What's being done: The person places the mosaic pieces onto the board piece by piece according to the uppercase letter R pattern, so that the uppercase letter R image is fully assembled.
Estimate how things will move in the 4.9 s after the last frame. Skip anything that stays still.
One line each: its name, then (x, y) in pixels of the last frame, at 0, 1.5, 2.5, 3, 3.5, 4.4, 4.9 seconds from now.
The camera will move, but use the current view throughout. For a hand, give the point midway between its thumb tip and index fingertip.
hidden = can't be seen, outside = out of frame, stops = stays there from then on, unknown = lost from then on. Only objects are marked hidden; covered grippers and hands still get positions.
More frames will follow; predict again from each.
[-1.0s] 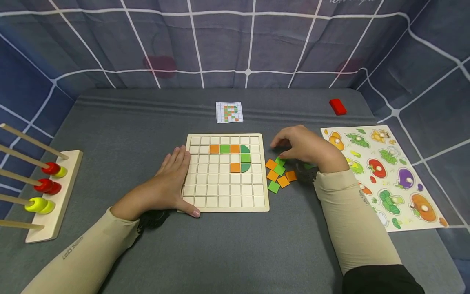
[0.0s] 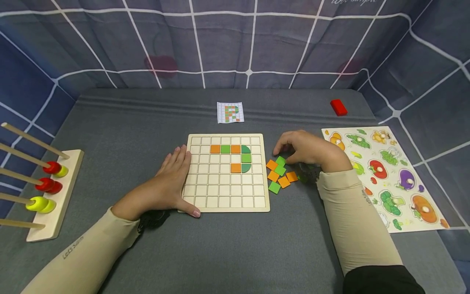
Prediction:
green square tile: (281, 161) (273, 154) (266, 151) (256, 153) (243, 158) (226, 166) (224, 169)
right hand: (281, 160) (272, 156) (264, 152) (253, 154) (239, 160) (223, 168) (221, 171)

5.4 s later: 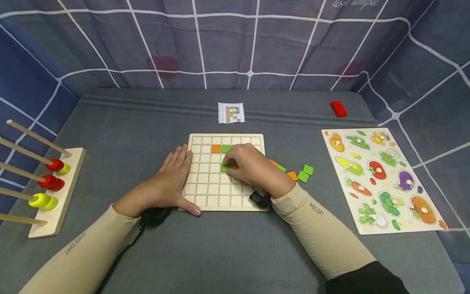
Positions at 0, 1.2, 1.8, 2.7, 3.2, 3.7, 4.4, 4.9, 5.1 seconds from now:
green square tile: (308, 170) (308, 170) (308, 170) (308, 170) (307, 169) (307, 168) (301, 163) (290, 160) (282, 159)
right hand: (224, 169) (251, 154) (288, 155) (304, 168) (304, 171) (304, 172) (299, 164) (287, 161) (279, 159)

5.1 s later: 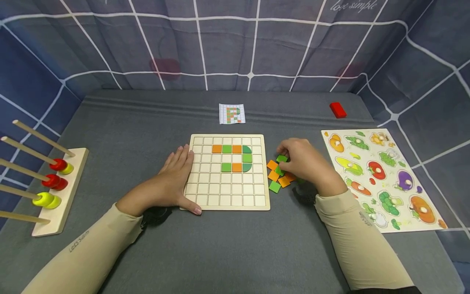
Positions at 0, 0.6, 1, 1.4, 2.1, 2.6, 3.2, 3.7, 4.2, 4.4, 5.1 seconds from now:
green square tile: (282, 158) (259, 155) (243, 155) (228, 156) (216, 159) stops
right hand: (280, 160) (255, 155) (238, 154) (223, 156) (213, 159) (212, 159) (214, 159) (219, 155) (240, 149) (248, 149) (268, 152)

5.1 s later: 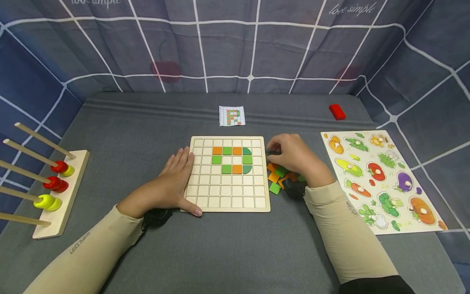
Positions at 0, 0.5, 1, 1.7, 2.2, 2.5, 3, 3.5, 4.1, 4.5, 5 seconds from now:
orange square tile: (271, 167) (271, 167) (271, 167) (270, 166) (271, 165) (271, 165) (271, 164) (271, 163) (272, 162) (270, 159) (259, 160)
right hand: (268, 154) (269, 158) (269, 160) (268, 164) (268, 167) (268, 167) (269, 166) (268, 166) (268, 165) (266, 162) (254, 163)

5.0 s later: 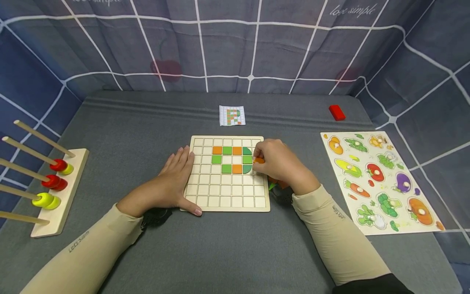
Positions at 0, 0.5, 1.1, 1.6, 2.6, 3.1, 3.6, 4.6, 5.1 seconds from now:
orange square tile: (259, 160) (247, 163) (220, 166) (215, 168) stops
right hand: (254, 163) (242, 165) (217, 168) (212, 170) (216, 168) (233, 162) (258, 159) (278, 165) (277, 171)

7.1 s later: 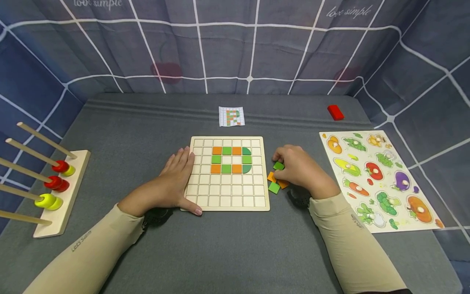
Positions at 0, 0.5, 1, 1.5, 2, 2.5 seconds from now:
green square tile: (278, 166) (273, 162) (254, 163) (237, 168) (224, 176) (215, 179)
right hand: (274, 168) (268, 165) (251, 165) (237, 171) (223, 179) (216, 181)

